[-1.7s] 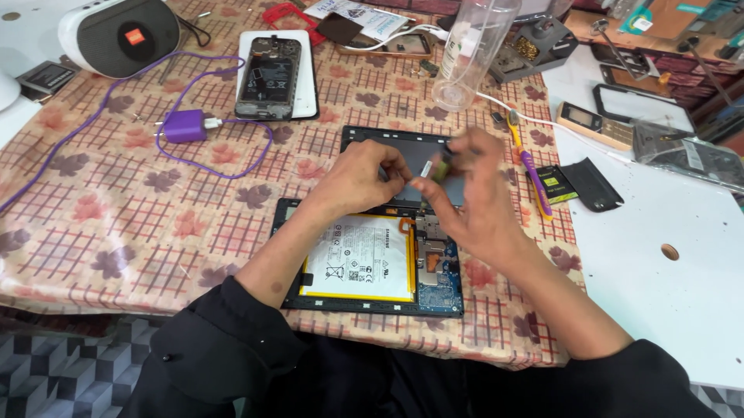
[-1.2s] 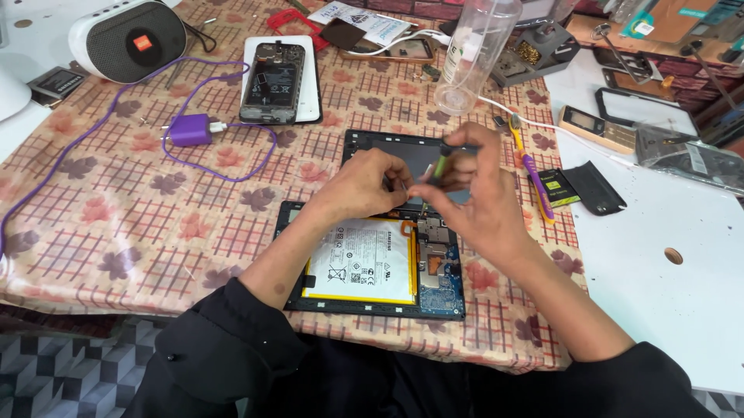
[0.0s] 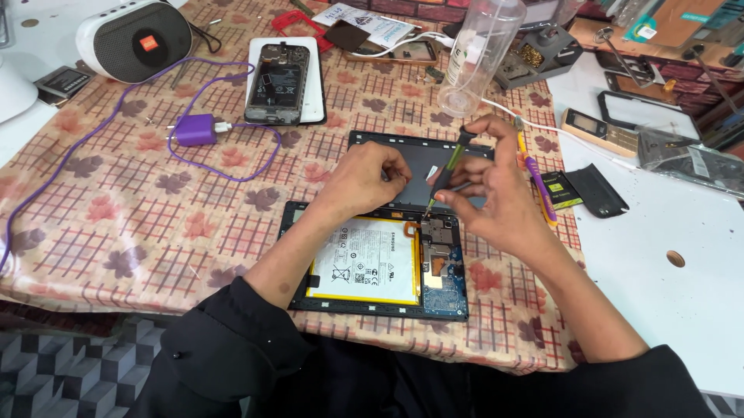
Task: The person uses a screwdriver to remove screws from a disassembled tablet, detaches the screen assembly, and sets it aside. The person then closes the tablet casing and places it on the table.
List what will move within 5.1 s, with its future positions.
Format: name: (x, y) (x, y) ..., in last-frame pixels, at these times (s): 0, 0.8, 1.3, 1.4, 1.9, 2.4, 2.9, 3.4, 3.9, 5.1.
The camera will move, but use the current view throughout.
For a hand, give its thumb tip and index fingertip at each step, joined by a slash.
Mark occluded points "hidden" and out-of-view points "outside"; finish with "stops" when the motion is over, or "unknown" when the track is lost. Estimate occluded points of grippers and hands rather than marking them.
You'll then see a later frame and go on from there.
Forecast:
black and green precision screwdriver: (450, 167) (446, 162) (484, 164) (493, 167) (489, 187) (487, 190) (492, 187) (492, 187) (496, 188) (467, 191)
left hand: (400, 181)/(403, 175) (395, 174)/(397, 170) (422, 199)/(423, 191) (427, 217)/(424, 204) (422, 229)/(424, 217) (423, 247)/(424, 219) (432, 239)/(432, 222) (433, 235)/(432, 222) (432, 230)/(433, 215) (424, 247)/(432, 216)
right hand: (439, 196)/(469, 132) (440, 177)/(481, 147) (476, 177)/(528, 140) (486, 179)/(538, 141) (483, 196)/(531, 162) (479, 202)/(526, 165) (481, 200)/(537, 165) (480, 200)/(537, 165) (485, 200)/(543, 162) (452, 209)/(498, 157)

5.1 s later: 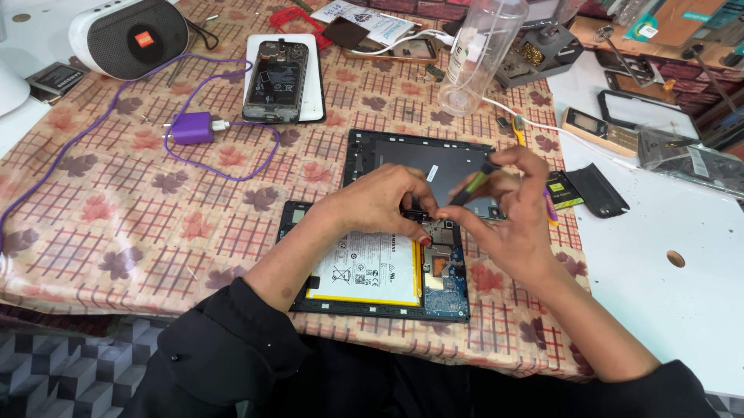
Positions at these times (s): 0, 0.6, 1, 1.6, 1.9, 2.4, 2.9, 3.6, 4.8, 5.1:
black and green precision screwdriver: (467, 190) (441, 178) (464, 184) (462, 175) (460, 178) (457, 185) (461, 174) (448, 175) (456, 201) (455, 202)
left hand: (423, 247)/(431, 215) (416, 225)/(420, 202) (398, 173)/(409, 165) (403, 177)/(410, 170) (403, 179)/(412, 173) (406, 178)/(414, 173) (403, 177)/(409, 172) (402, 179)/(406, 173) (412, 262)/(442, 168) (412, 262)/(441, 170)
right hand: (452, 208)/(498, 157) (432, 200)/(456, 148) (447, 192)/(494, 142) (455, 188)/(486, 138) (444, 190)/(480, 147) (450, 206)/(484, 149) (449, 186)/(498, 145) (440, 186)/(483, 152) (453, 215)/(474, 156) (451, 219)/(473, 159)

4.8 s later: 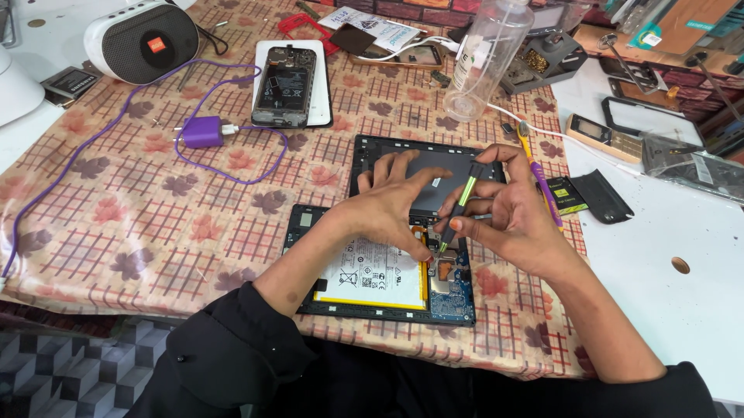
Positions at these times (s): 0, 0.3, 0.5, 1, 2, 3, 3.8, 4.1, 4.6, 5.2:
black and green precision screwdriver: (460, 206) (459, 207) (458, 207) (456, 210) (458, 209) (458, 209) (456, 214) (451, 227) (464, 243) (462, 238)
left hand: (416, 266)/(446, 173) (416, 266)/(445, 175) (416, 267)/(444, 175) (416, 268)/(442, 178) (415, 282)/(450, 179) (417, 268)/(445, 190) (419, 268)/(444, 195) (418, 268)/(446, 195) (432, 214)/(437, 177) (420, 168)/(429, 159)
right hand: (458, 220)/(478, 161) (455, 223)/(478, 164) (455, 224)/(477, 163) (454, 228)/(474, 168) (456, 223)/(477, 164) (455, 222)/(477, 161) (454, 234)/(476, 170) (448, 247)/(473, 187) (446, 258)/(481, 210) (449, 256)/(471, 218)

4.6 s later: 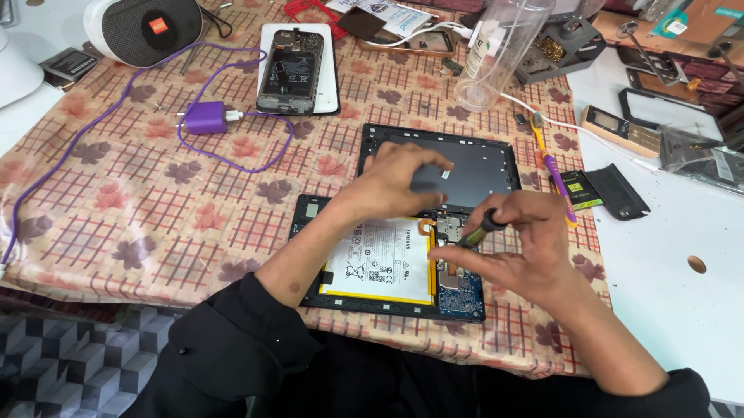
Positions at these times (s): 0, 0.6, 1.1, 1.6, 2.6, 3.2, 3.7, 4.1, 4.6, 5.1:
black and green precision screwdriver: (472, 237) (471, 232) (456, 234) (461, 220) (484, 166) (473, 166) (532, 196) (513, 197) stops
left hand: (439, 207)/(444, 169) (428, 159)/(437, 150) (424, 162)/(434, 154) (422, 156)/(430, 149) (416, 154)/(423, 149) (419, 159)/(425, 154) (454, 234)/(454, 221) (450, 243)/(449, 231) (451, 242)/(450, 232) (452, 246)/(461, 241)
right hand: (453, 252)/(490, 204) (457, 250)/(481, 211) (450, 255)/(476, 215) (445, 233)/(477, 184) (470, 176)/(529, 145) (462, 178)/(520, 145) (528, 212)/(571, 149) (510, 214)/(549, 157) stops

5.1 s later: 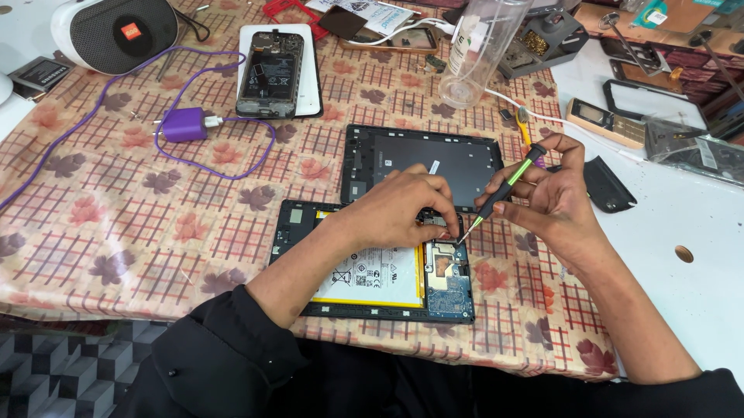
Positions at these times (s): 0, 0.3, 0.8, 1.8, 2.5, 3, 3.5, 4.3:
black and green precision screwdriver: (502, 193) (502, 193) (507, 189) (512, 181) (506, 188) stops
right hand: (497, 207)/(535, 149) (498, 210)/(534, 149) (500, 203)/(543, 143) (499, 196)/(555, 144) (493, 201)/(550, 148) (493, 202)/(550, 150) stops

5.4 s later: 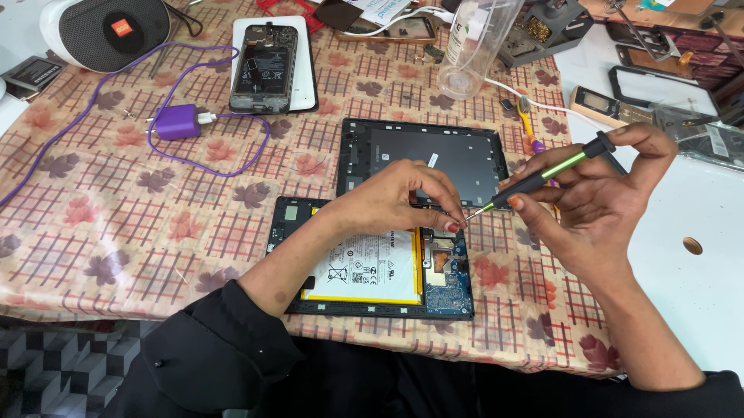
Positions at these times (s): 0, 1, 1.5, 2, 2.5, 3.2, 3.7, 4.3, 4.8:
black and green precision screwdriver: (539, 179) (530, 183) (507, 191) (496, 195) (503, 201) (488, 197) (486, 200) (474, 208) (488, 191)
left hand: (452, 236)/(458, 225) (451, 242)/(458, 226) (439, 232)/(442, 223) (440, 232)/(444, 223) (424, 157)/(427, 149) (415, 160)/(418, 153) (391, 188)/(394, 185) (413, 199)/(404, 190) (421, 210)/(435, 171)
right hand: (520, 193)/(606, 142) (517, 198)/(598, 148) (494, 211)/(546, 158) (493, 220)/(528, 171) (481, 204)/(546, 161) (481, 203)/(512, 166) (468, 208)/(517, 166) (475, 222)/(499, 179) (475, 212)/(528, 152)

